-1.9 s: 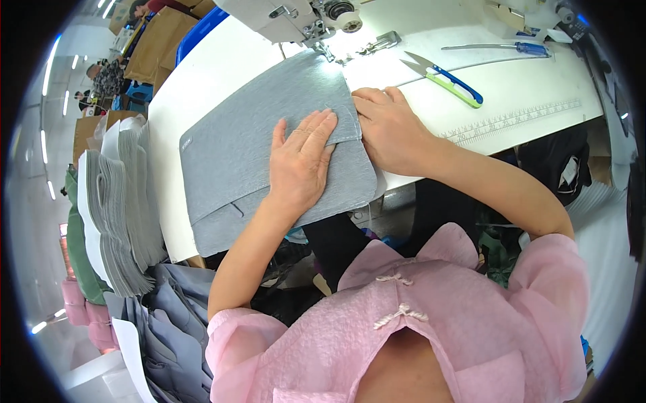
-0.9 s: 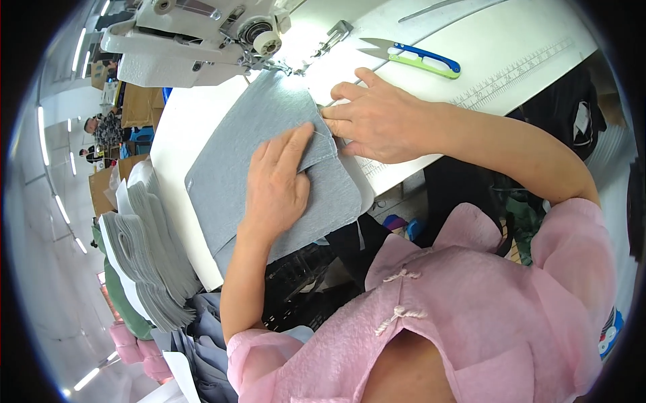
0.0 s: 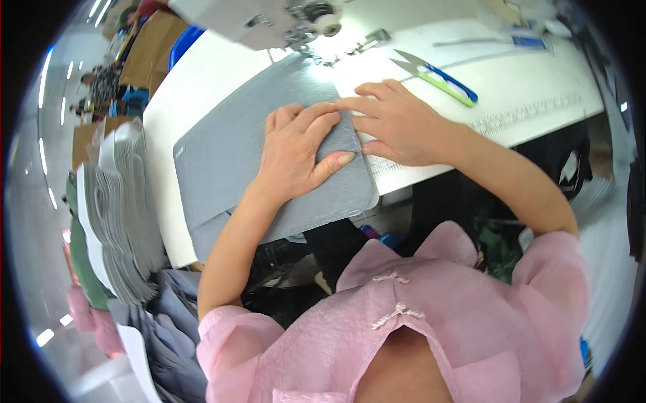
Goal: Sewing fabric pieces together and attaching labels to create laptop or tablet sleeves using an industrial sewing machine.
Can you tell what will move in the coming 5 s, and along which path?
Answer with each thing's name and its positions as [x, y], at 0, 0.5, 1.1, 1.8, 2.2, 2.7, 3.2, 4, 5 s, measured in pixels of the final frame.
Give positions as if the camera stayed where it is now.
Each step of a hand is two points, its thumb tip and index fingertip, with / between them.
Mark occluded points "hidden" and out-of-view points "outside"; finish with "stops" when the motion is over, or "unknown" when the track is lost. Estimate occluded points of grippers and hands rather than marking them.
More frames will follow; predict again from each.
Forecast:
grey laptop sleeve panel with zipper pocket: [264, 159] [257, 152] [260, 137] [259, 138] [240, 122] [249, 123] [241, 120] [248, 122] [234, 132]
left hand: [350, 155]/[333, 116] [349, 126]/[332, 93] [330, 111]/[324, 82] [332, 116]/[332, 99] [321, 90]/[322, 78] [321, 90]/[325, 81] [319, 85]/[322, 77] [336, 120]/[335, 105] [339, 113]/[332, 117]
right hand: [364, 147]/[357, 123] [369, 122]/[354, 98] [364, 132]/[353, 95] [363, 147]/[357, 106] [354, 117]/[349, 84] [353, 111]/[344, 84] [352, 92]/[342, 75] [362, 90]/[344, 79] [361, 89]/[355, 84]

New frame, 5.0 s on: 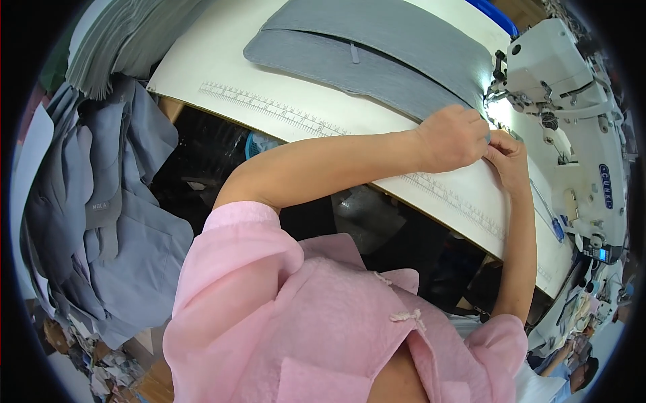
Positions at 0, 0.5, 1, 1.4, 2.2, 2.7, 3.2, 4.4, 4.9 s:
grey laptop sleeve panel with zipper pocket: [376, 52] [374, 53] [405, 59] [419, 66] [415, 60] [419, 59] [422, 62] [419, 62] [415, 56]
left hand: [469, 147]/[466, 145] [471, 147]/[470, 143] [453, 149]/[461, 145] [452, 145]/[459, 144] [458, 143]/[462, 140] [461, 130]/[467, 131] [460, 132]/[468, 131] [452, 139]/[467, 134] [448, 122]/[470, 122]
right hand: [480, 147]/[480, 141] [475, 139]/[483, 141] [468, 163]/[474, 148] [459, 167]/[470, 145] [463, 160]/[471, 136] [472, 146]/[477, 131] [465, 149]/[480, 128] [466, 152]/[480, 131] [464, 156]/[476, 133]

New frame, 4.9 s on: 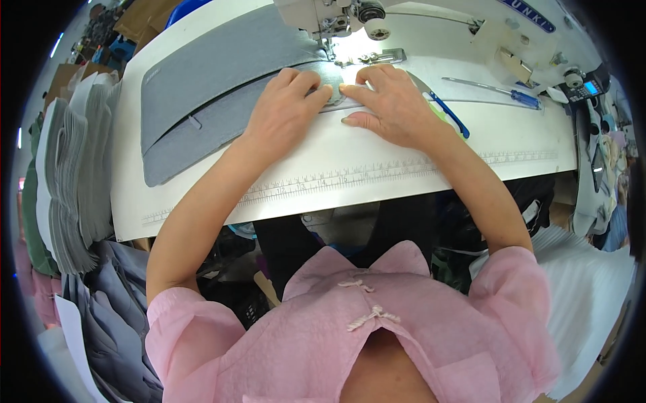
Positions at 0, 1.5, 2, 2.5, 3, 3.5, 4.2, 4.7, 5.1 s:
grey laptop sleeve panel with zipper pocket: [232, 89] [221, 71] [221, 75] [216, 95] [214, 121] [239, 160] [280, 199] [286, 206] [258, 178]
left hand: [309, 106]/[328, 88] [305, 89]/[322, 77] [304, 89]/[324, 76] [312, 84]/[328, 72] [311, 85]/[321, 71] [331, 88]/[325, 73] [340, 128]/[340, 113] [335, 156]/[326, 142] [314, 149]/[312, 123]
right hand: [349, 121]/[346, 89] [337, 107]/[343, 73] [340, 99]/[346, 73] [343, 93]/[348, 71] [345, 86]/[352, 72] [349, 87]/[350, 72] [380, 145]/[376, 131] [351, 264]/[358, 216] [311, 282]/[301, 245]

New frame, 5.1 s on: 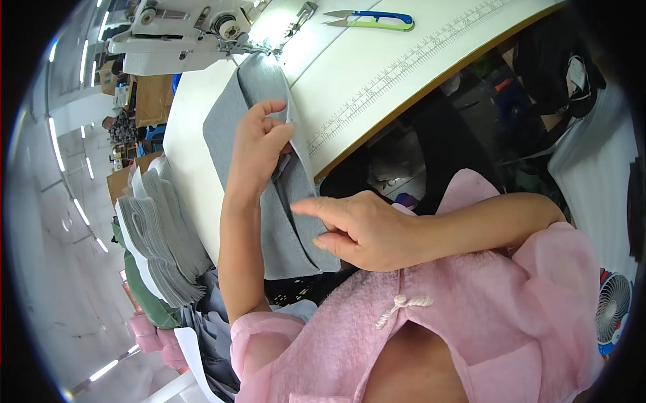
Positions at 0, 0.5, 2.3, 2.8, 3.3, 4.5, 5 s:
grey laptop sleeve panel with zipper pocket: [264, 171] [263, 173] [276, 178] stops
blue and green thread snips: [373, 19] [373, 19] [330, 106] [322, 105] [333, 111] [333, 114] [362, 35]
left hand: [291, 126]/[285, 107] [280, 124]/[280, 108] [293, 124]/[298, 116] [287, 124]/[295, 116] [288, 124]/[295, 115] [288, 123]/[295, 114] [301, 122]/[304, 113]
right hand: [325, 238]/[299, 208] [308, 244]/[297, 235] [329, 116]/[326, 92] [319, 119]/[324, 97] [326, 122]/[334, 107] [324, 134]/[327, 111] [346, 47]/[342, 28]

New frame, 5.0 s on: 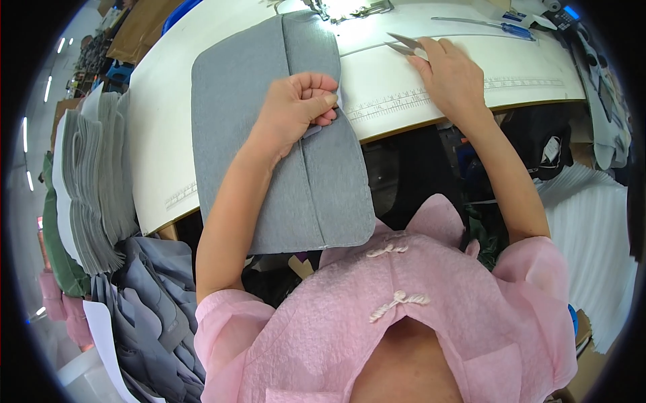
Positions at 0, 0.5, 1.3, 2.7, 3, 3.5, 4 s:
grey laptop sleeve panel with zipper pocket: [279, 139] [280, 137] [279, 139] [285, 101] [287, 103] [291, 100] [284, 99]
blue and green thread snips: [422, 51] [455, 59] stops
left hand: [336, 93]/[337, 88] [335, 101]/[337, 91] [338, 130]/[345, 103] [349, 75]/[345, 52] [355, 186]/[366, 131] [340, 173]/[362, 147] [340, 171]/[357, 143]
right hand: [411, 53]/[417, 38] [368, 119]/[363, 109] [377, 134]/[373, 120] [383, 91]/[374, 81] [394, 114]/[375, 94] [374, 99]/[363, 77] [369, 95]/[356, 72]

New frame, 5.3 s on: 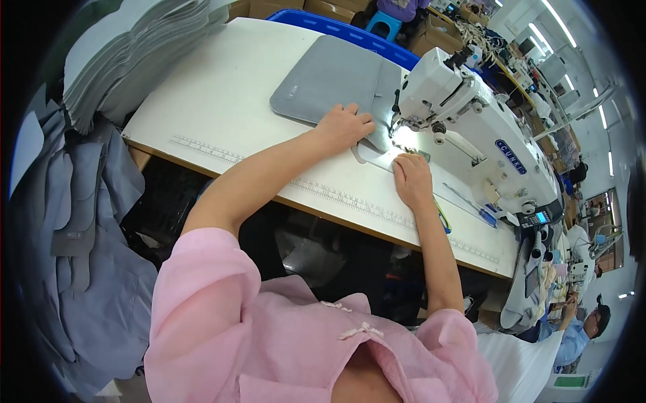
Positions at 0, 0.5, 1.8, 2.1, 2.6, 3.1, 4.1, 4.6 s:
grey laptop sleeve panel with zipper pocket: [338, 86] [310, 65] hidden hidden hidden hidden hidden hidden
light grey padded lining panel: hidden hidden [254, 66] [253, 70] [246, 73] [261, 46] [267, 71] [269, 76]
left hand: [356, 132]/[365, 128] [280, 76]/[294, 63] [165, 21]/[172, 14] [166, 26]/[176, 19] [169, 33]/[175, 31] [160, 35]/[167, 28] [162, 82]/[167, 66] [247, 64]/[244, 61]
right hand: [397, 164]/[398, 161] [397, 165]/[398, 164] [401, 162]/[402, 157] [402, 161]/[402, 157] [401, 162]/[402, 159] [399, 165]/[400, 163] [333, 38]/[337, 33] [308, 59]/[312, 55]

